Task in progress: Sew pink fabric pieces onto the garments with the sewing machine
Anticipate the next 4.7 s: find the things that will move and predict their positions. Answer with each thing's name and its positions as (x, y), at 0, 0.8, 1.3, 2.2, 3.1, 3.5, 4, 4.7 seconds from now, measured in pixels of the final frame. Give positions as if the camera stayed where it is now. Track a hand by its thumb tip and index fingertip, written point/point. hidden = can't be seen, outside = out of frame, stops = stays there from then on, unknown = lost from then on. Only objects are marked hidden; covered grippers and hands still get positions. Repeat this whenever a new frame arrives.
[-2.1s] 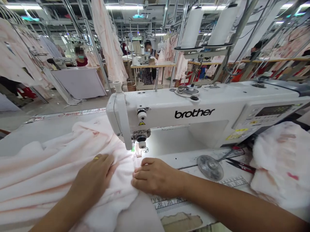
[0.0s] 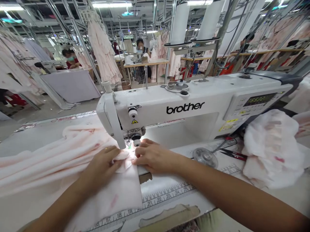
pale pink printed garment: (63, 164) (72, 164) (73, 163) (64, 162) (63, 162) (58, 165) (60, 166) (61, 161)
left hand: (120, 158)/(121, 160) (123, 169)/(132, 168) (125, 169)/(133, 167) (122, 160)/(132, 157) (121, 160)/(130, 156) (113, 172)/(122, 171) (127, 171)/(130, 176) (124, 164)/(126, 168)
right hand: (139, 164)/(136, 165) (140, 168)/(143, 169) (140, 167)/(143, 168) (136, 163)/(133, 153) (135, 175)/(134, 166) (138, 193)/(137, 186) (139, 190)/(142, 183) (136, 178)/(136, 170)

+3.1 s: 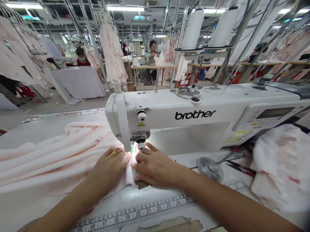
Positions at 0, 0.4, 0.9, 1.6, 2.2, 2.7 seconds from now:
pale pink printed garment: (65, 158) (60, 161) (62, 162) (63, 157) (65, 158) (60, 159)
left hand: (122, 161)/(131, 159) (113, 174)/(123, 173) (128, 174)/(130, 180) (125, 166)/(127, 171) (131, 171)/(134, 172) (122, 177)/(135, 171)
right hand: (135, 179)/(135, 170) (137, 199)/(136, 191) (138, 196)/(142, 189) (136, 183)/(137, 174) (138, 182)/(143, 177) (137, 175)/(137, 174)

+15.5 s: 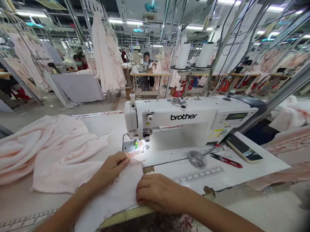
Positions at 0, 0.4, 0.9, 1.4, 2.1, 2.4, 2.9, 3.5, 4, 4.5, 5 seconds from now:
pale pink printed garment: (65, 158) (69, 156) (73, 151) (73, 150) (75, 150) (75, 149) (76, 149) (73, 152) (69, 155) (61, 157) (87, 166)
left hand: (129, 159)/(131, 165) (128, 175)/(138, 162) (131, 171)/(138, 156) (131, 161)/(139, 152) (131, 161)/(141, 155) (126, 157)/(139, 152) (125, 158)/(139, 151) (124, 154)/(136, 146) (125, 154)/(130, 146) (101, 157)/(105, 148) (122, 173)/(132, 162)
right hand: (140, 202)/(142, 203) (141, 161)/(139, 159) (141, 161)/(138, 156) (140, 156)/(140, 153) (142, 159)/(139, 153) (142, 157)/(140, 152) (142, 160)/(139, 154) (143, 153)/(142, 151) (144, 151)/(142, 151) (141, 168)/(144, 164) (140, 176)/(132, 162)

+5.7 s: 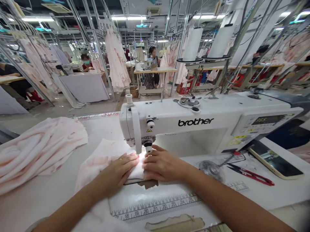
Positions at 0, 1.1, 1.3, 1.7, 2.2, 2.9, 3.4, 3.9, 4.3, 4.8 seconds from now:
pale pink printed garment: (90, 171) (89, 168) (89, 169) (88, 168) (89, 167) (88, 167) (88, 166) stops
left hand: (130, 169)/(142, 161) (129, 168)/(138, 165) (129, 168)/(139, 164) (124, 166)/(139, 160) (125, 169)/(141, 168) (127, 165)/(140, 161) (127, 165)/(140, 162) (134, 159)/(137, 160) (132, 156)/(136, 158) (131, 163)/(139, 162)
right hand: (145, 178)/(146, 170) (146, 161)/(146, 164) (146, 160)/(146, 162) (143, 167)/(143, 160) (145, 172)/(141, 168) (145, 172)/(139, 166) (144, 170)/(140, 165) (140, 165)/(142, 159) (140, 156)/(143, 158) (143, 167)/(141, 163)

